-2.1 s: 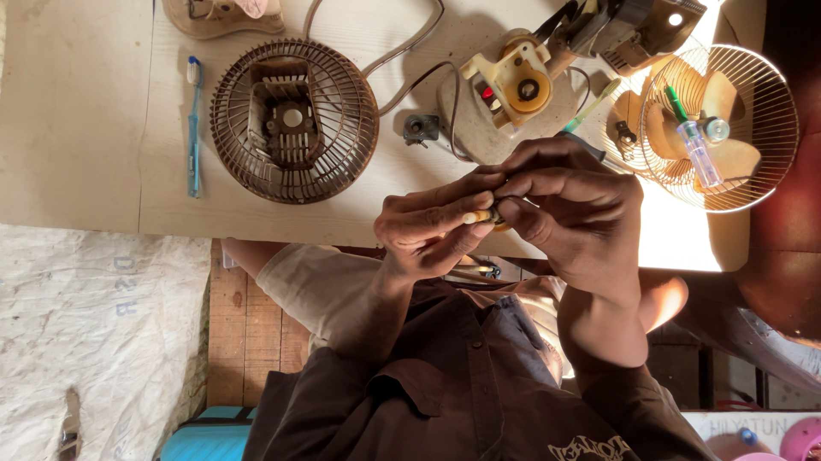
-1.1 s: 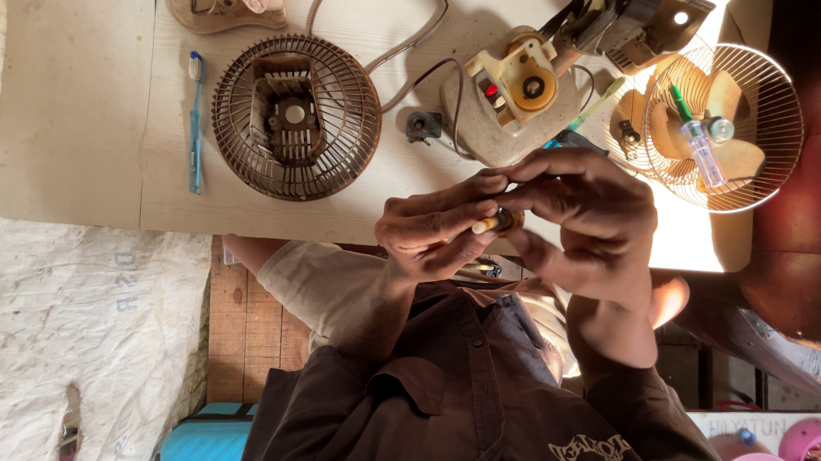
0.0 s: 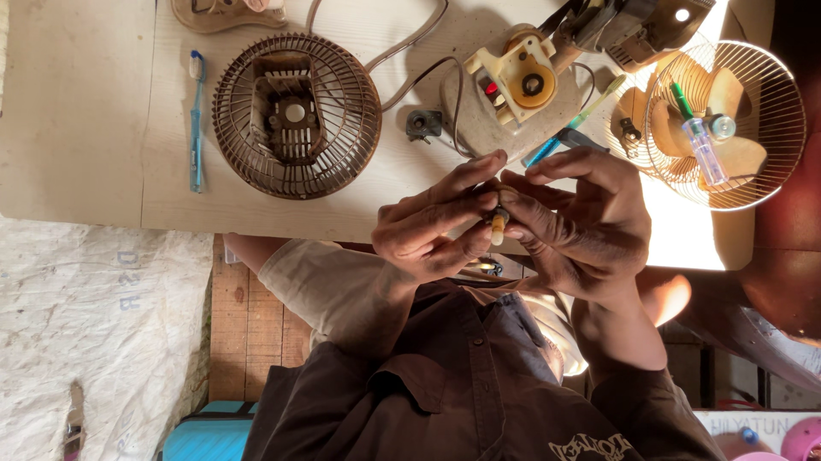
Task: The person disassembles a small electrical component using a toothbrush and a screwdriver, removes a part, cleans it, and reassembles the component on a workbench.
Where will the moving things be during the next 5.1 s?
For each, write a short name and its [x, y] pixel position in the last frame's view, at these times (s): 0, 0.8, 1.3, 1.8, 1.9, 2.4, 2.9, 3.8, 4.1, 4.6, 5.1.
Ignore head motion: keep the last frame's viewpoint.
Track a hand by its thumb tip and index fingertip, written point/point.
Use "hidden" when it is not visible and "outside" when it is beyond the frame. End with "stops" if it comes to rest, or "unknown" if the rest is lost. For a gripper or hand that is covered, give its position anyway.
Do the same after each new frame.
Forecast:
yellowed plastic gear with shaft: [498, 223] [493, 218] [487, 211] [482, 218] [480, 220] [483, 231] [483, 234] [492, 195] [486, 184] [496, 104] [521, 89]
left hand: [493, 231]/[486, 197] [499, 227]/[487, 188] [501, 225]/[485, 191] [488, 228]/[478, 200] [485, 229]/[476, 201] [481, 244]/[475, 214] [475, 254]/[470, 219] [489, 213]/[483, 196] [485, 200]/[479, 177] [491, 120]/[488, 98] [505, 112]/[505, 86]
right hand: [498, 226]/[511, 207] [494, 223]/[510, 205] [496, 214]/[509, 172] [494, 230]/[508, 187] [493, 232]/[509, 195] [497, 228]/[511, 218] [494, 231]/[511, 223] [500, 211]/[511, 173] [500, 196]/[522, 152] [528, 133]/[589, 72] [509, 126]/[566, 64]

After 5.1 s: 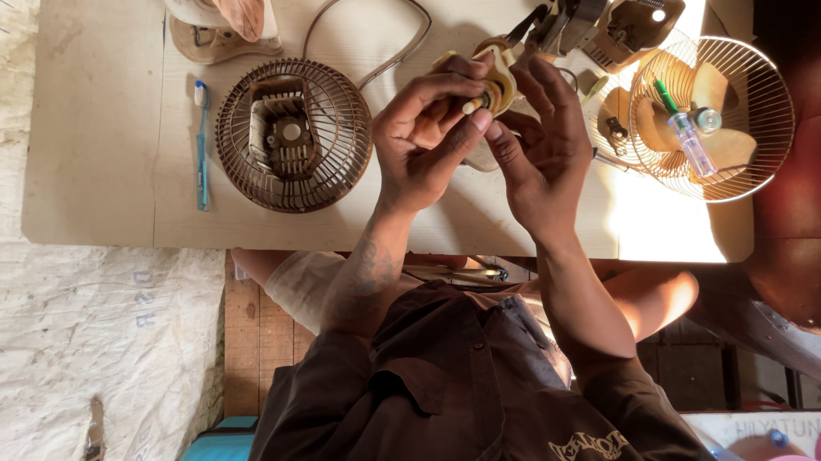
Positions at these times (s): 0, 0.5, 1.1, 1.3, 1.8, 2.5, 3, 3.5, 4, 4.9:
cream plastic gearbox housing: [490, 77] [483, 84] [485, 86] [478, 84] [478, 84] [478, 84] [478, 84] [478, 84] [475, 87] [474, 76]
left hand: [480, 118]/[477, 94] [495, 127]/[479, 89] [493, 139]/[461, 79] [483, 136]/[449, 91] [472, 162]/[413, 111] [484, 161]/[428, 88] [550, 120]/[497, 77] [537, 79]/[526, 59] [454, 89]/[459, 78] [463, 85]/[455, 37]
right hand: [487, 130]/[534, 70] [489, 131]/[524, 79] [490, 132]/[527, 77] [497, 134]/[532, 86] [498, 175]/[529, 127] [507, 167]/[546, 114] [545, 149]/[577, 113] [542, 149]/[567, 111] [538, 155]/[559, 119] [483, 130]/[518, 66]

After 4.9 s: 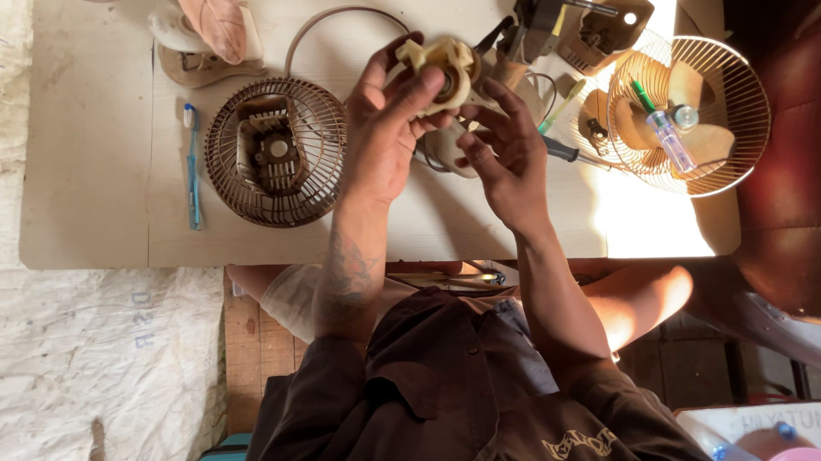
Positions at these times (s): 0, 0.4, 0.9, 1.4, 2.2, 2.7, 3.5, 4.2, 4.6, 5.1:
dark gray metal gearbox cover: [403, 138] [403, 138] [403, 138] [403, 138] [401, 139] [352, 131] [416, 177] [442, 104] [410, 94] [448, 111]
cream plastic gearbox housing: [439, 73] [445, 80] [450, 82] [449, 80] [449, 80] [449, 80] [449, 80] [449, 80] [450, 70] [461, 85]
left hand: [431, 83]/[423, 39] [438, 94]/[424, 34] [437, 110]/[422, 37] [385, 147]/[389, 131] [416, 152]/[400, 111] [384, 128]/[368, 90] [401, 177]/[426, 146] [389, 137]/[395, 129] [387, 99]/[409, 67] [419, 121]/[436, 92]
right hand: [456, 126]/[485, 63] [454, 123]/[476, 59] [463, 137]/[486, 74] [513, 159]/[520, 172] [511, 174]/[503, 164] [502, 172]/[501, 157] [411, 214]/[440, 145] [433, 137]/[469, 67] [410, 123]/[442, 50] [439, 138]/[466, 75]

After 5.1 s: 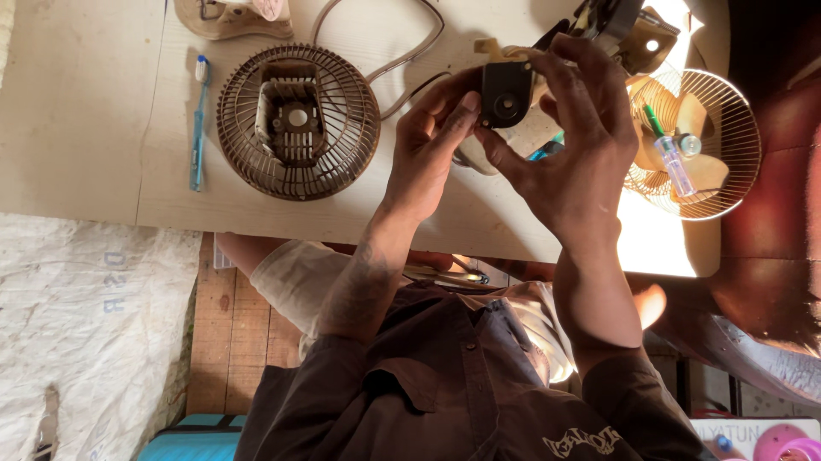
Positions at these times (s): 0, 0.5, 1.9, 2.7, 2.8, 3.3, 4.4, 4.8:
black-handled screwdriver: [586, 156] [586, 156] [586, 156] [584, 158] [587, 163] [610, 158] [543, 183] [520, 183]
small metal screw: hidden hidden hidden [399, 125] [413, 124] hidden hidden [466, 172]
left hand: [469, 102]/[486, 76] [483, 113]/[485, 74] [438, 154]/[439, 125] [410, 126]/[410, 117] [418, 128]/[422, 121] [416, 142]/[423, 128] [427, 173]/[431, 161] [458, 180]/[463, 159]
right hand: [486, 122]/[532, 60] [484, 124]/[535, 51] [552, 152]/[560, 166] [574, 171]/[595, 146] [574, 170]/[592, 151] [603, 160]/[623, 152] [516, 178]/[520, 177] [492, 180]/[497, 171]

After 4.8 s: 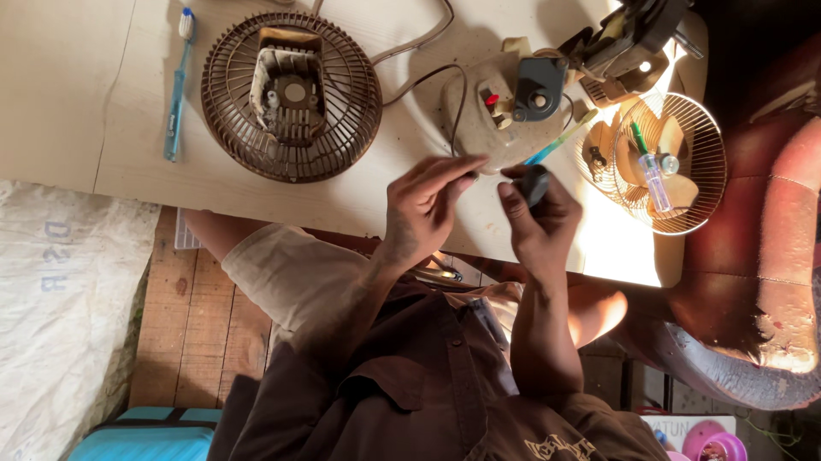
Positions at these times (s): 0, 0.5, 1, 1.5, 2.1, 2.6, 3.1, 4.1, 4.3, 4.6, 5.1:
dark gray metal gearbox cover: [539, 88] [539, 88] [539, 88] [539, 88] [603, 90] [603, 92] [594, 95] [586, 97] [583, 96] [577, 94] [572, 87]
black-handled screwdriver: [532, 191] [562, 178] [600, 192] [627, 197] [681, 143] [666, 142] [655, 138] [646, 126] [640, 128] [638, 137] [624, 140]
small metal screw: [476, 173] hidden hidden hidden [626, 123] [614, 125] [609, 127] hidden hidden hidden hidden
left hand: [466, 181]/[476, 160] [510, 171]/[518, 139] [462, 89]/[482, 61] [558, 139]/[543, 64] [569, 106]/[587, 59] [585, 126]/[604, 54] [584, 125]/[591, 52] [566, 117]/[592, 63] [566, 116]/[592, 60] [560, 116]/[589, 52] [571, 131]/[573, 42]
right hand: [502, 185]/[507, 176] [528, 175]/[534, 162] [566, 184]/[572, 171] [603, 185]/[607, 171] [637, 130]/[641, 125] [624, 134]/[633, 131] [617, 133]/[630, 127] [595, 133]/[604, 126] [590, 132]/[603, 127] [589, 130]/[599, 138] [582, 126]/[585, 138]

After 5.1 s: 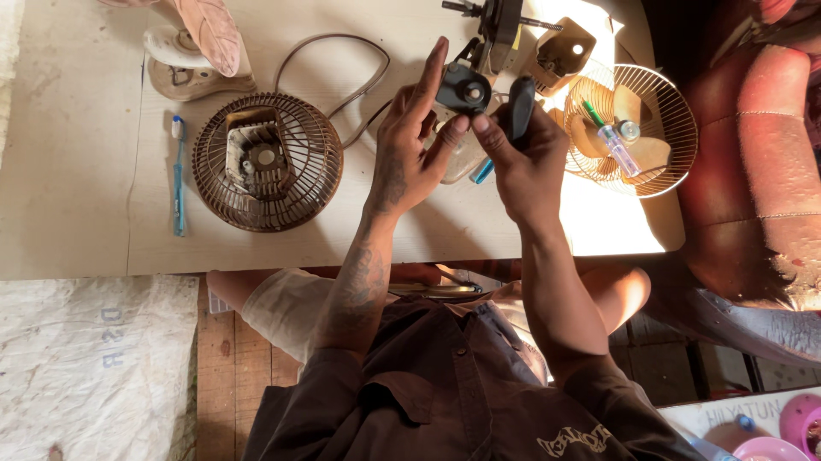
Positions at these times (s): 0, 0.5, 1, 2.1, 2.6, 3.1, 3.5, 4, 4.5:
black-handled screwdriver: [520, 119] [519, 123] [547, 127] [420, 196] [441, 199] [405, 199] [403, 200] [417, 202] [427, 201]
left hand: [472, 124]/[439, 56] [473, 122]/[433, 56] [449, 125]/[404, 64] [409, 177]/[421, 177] [421, 175]/[433, 160] [390, 170]/[412, 158] [386, 172]/[410, 160] [404, 174]/[424, 165] [415, 171]/[436, 162]
right hand: [479, 118]/[489, 127] [474, 130]/[489, 125] [535, 121]/[525, 117] [512, 179]/[514, 160] [483, 180]/[477, 177] [461, 183]/[468, 195] [463, 188]/[460, 189] [537, 189]/[536, 194] [735, 238]/[714, 205]

